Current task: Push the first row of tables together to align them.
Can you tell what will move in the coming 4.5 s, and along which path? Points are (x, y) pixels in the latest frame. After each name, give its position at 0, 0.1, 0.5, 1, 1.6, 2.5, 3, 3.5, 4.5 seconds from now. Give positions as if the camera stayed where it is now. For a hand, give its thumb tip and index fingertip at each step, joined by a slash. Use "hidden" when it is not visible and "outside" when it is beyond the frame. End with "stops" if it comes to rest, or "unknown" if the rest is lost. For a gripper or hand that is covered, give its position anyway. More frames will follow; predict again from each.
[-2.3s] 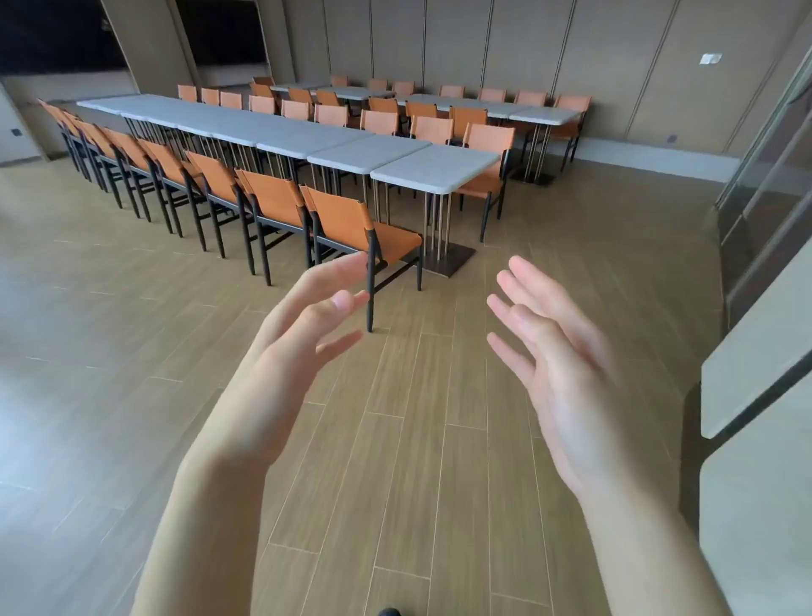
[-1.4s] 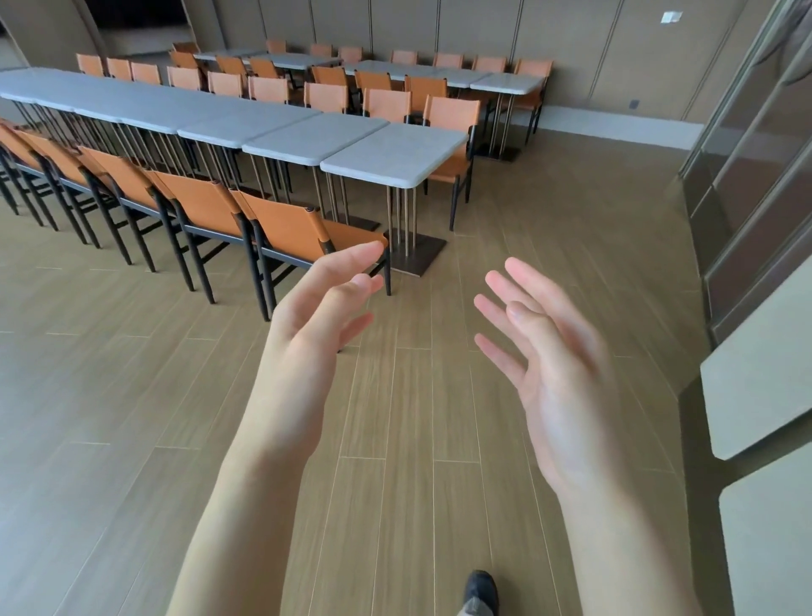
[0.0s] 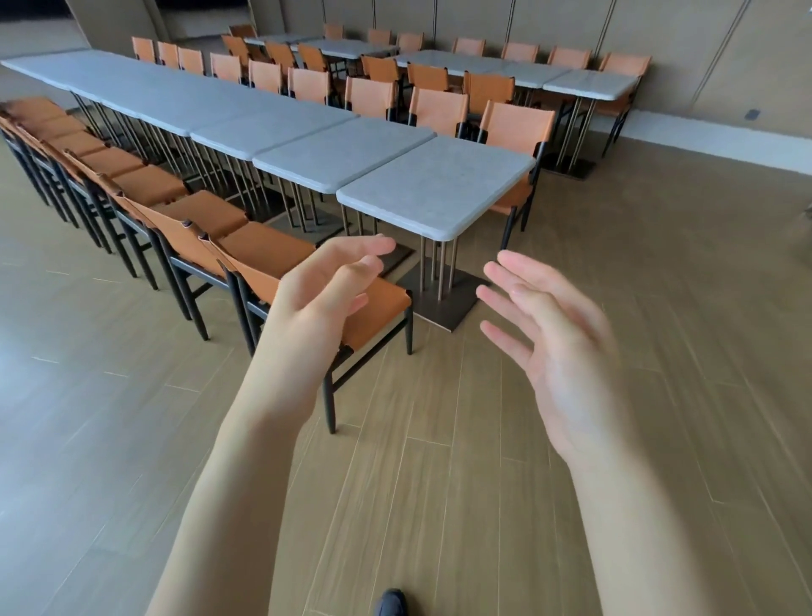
left hand: (366, 257)/(400, 245) (357, 220)/(387, 210) (401, 171)/(418, 171) (479, 131)/(486, 133) (496, 99)/(503, 103) (444, 93)/(449, 98) (456, 85)/(459, 87) (545, 57)/(549, 56) (567, 44)/(570, 47)
right hand: (519, 289)/(502, 257) (487, 252)/(474, 223) (500, 203)/(489, 183) (545, 138)/(534, 128) (554, 104)/(545, 99) (467, 81)/(462, 78) (485, 71)/(480, 68) (572, 54)/(567, 54) (592, 48)/(588, 46)

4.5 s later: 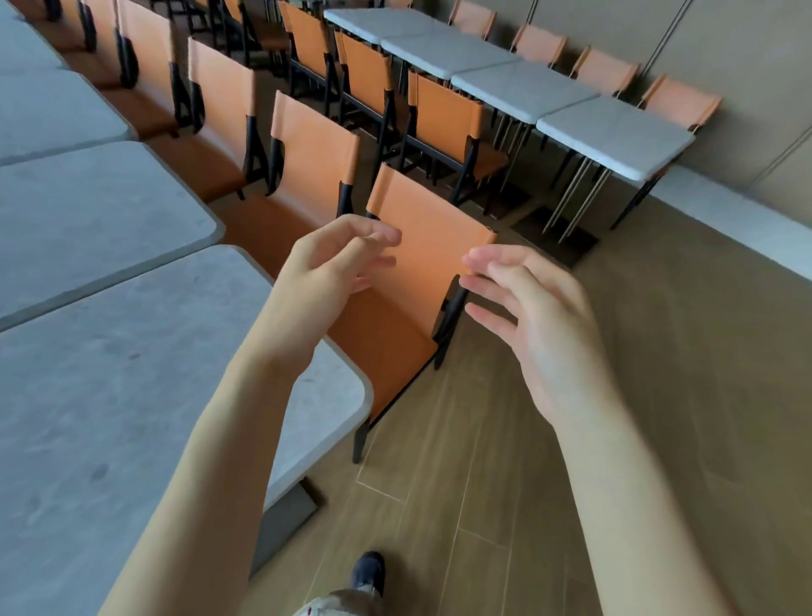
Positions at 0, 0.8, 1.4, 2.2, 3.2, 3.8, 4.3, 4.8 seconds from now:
left hand: (374, 229)/(399, 238) (576, 134)/(582, 143) (620, 94)/(628, 98) (547, 44)/(549, 48) (478, 41)/(467, 47) (323, 43)/(323, 39) (278, 138)/(274, 137) (295, 277)/(268, 291)
right hand: (495, 269)/(471, 261) (629, 152)/(617, 144) (657, 120)/(647, 114) (568, 48)/(563, 46) (486, 35)/(487, 35) (365, 12)/(366, 11) (288, 86)/(290, 86) (296, 211)/(263, 206)

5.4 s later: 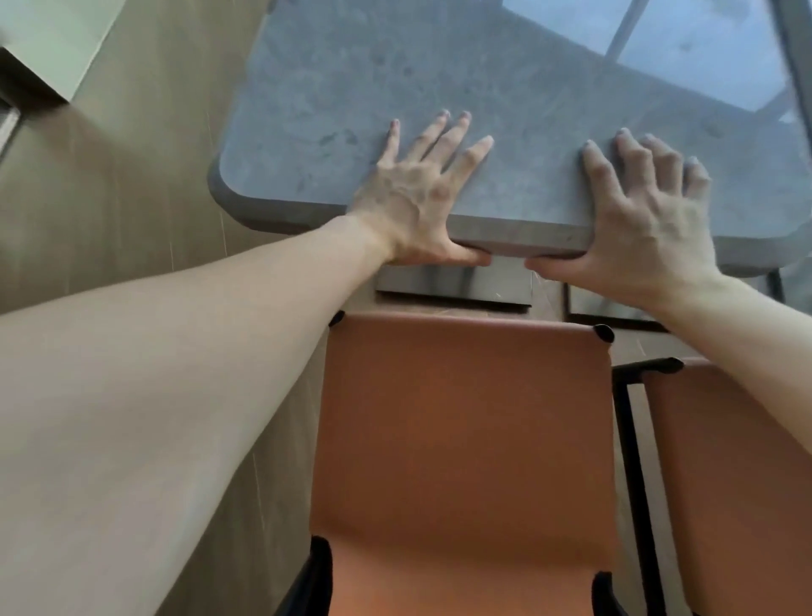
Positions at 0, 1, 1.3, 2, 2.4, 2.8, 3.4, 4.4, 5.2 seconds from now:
left hand: (485, 262)/(482, 137) (494, 236)/(510, 116) (507, 225)/(506, 112) (587, 133)/(507, 84) (737, 166)/(693, 135) (794, 152)/(789, 90) outside/(794, 150) unknown
right hand: (529, 266)/(590, 157) (542, 233)/(593, 125) (541, 228)/(592, 125) (714, 245)/(706, 155) outside outside outside unknown

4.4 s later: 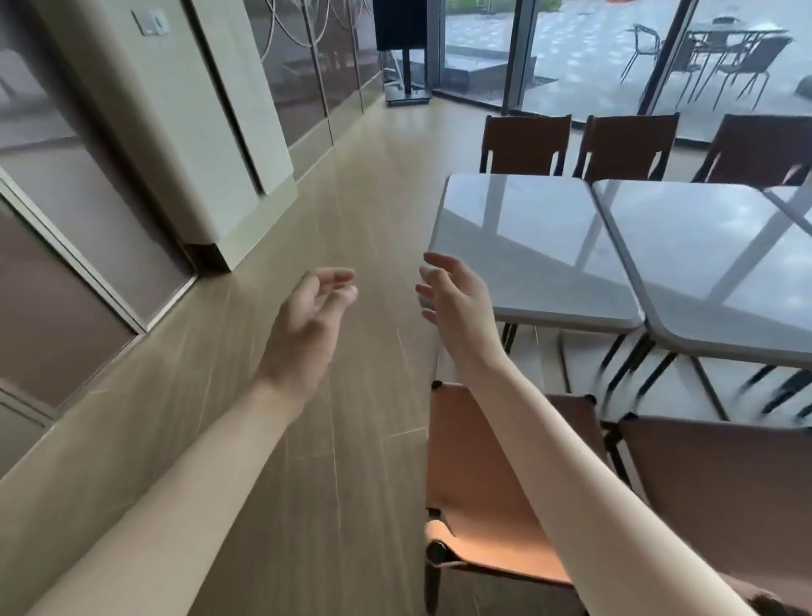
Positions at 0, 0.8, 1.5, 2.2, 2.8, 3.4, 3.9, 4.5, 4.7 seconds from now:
left hand: (352, 288)/(362, 276) (167, 167)/(184, 168) (261, 117)/(269, 123) (404, 125)/(407, 124) (446, 154)/(454, 156) (445, 194)/(472, 185) stops
right hand: (426, 267)/(420, 254) (249, 186)/(247, 174) (319, 136)/(316, 131) (437, 147)/(439, 146) (443, 186)/(465, 194) (445, 183)/(469, 191) (438, 190)/(465, 187) (443, 198)/(467, 199) (443, 199)/(467, 199)

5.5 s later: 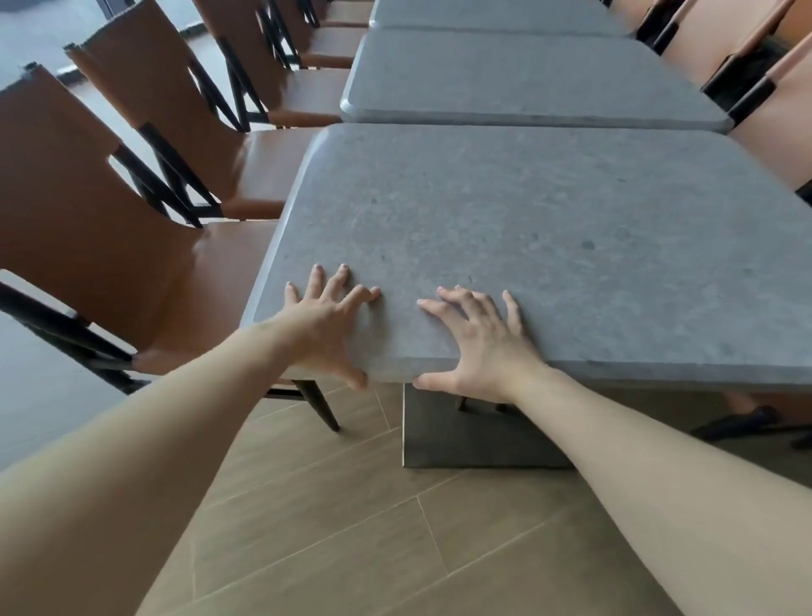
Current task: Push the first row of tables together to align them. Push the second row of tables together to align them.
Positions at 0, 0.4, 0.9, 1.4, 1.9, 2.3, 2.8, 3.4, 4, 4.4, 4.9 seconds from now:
left hand: (365, 389)/(374, 285) (357, 389)/(377, 285) outside unknown
right hand: (414, 379)/(421, 299) (511, 395)/(488, 354) outside unknown

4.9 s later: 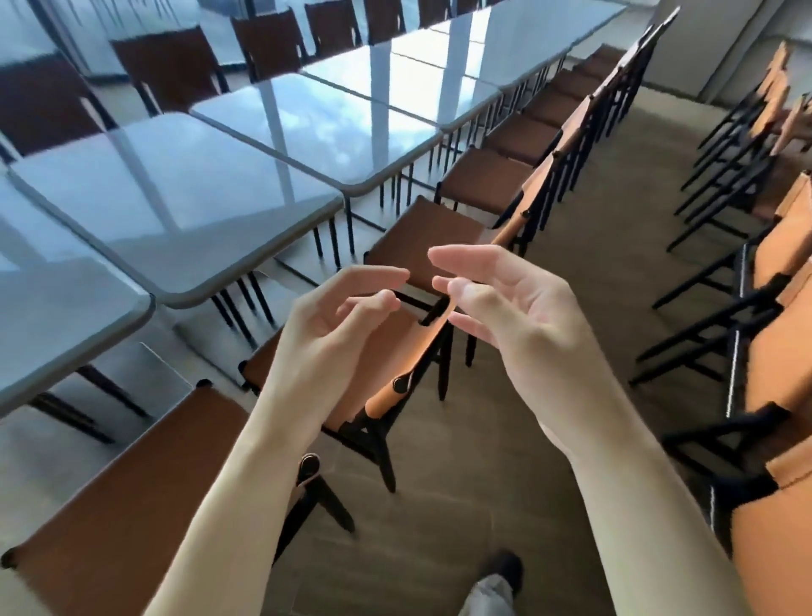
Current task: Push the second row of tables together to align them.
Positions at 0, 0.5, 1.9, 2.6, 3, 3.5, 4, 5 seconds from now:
grey stone-top table: (178, 197) (178, 197) (178, 197) (233, 217) (226, 210) (225, 210) (214, 209) (198, 201)
left hand: (390, 290)/(410, 275) (391, 237)/(396, 228) (313, 251)/(273, 245) (257, 266)/(219, 240) (257, 265)/(219, 241) (257, 265)/(219, 239) (255, 266)/(220, 238) (244, 259)/(210, 231)
right hand: (454, 282)/(427, 256) (409, 178)/(385, 167) (315, 230)/(296, 210) (277, 241)/(254, 217) (278, 245)/(257, 220) (277, 249)/(255, 218) (274, 250)/(256, 222) (264, 242)/(246, 215)

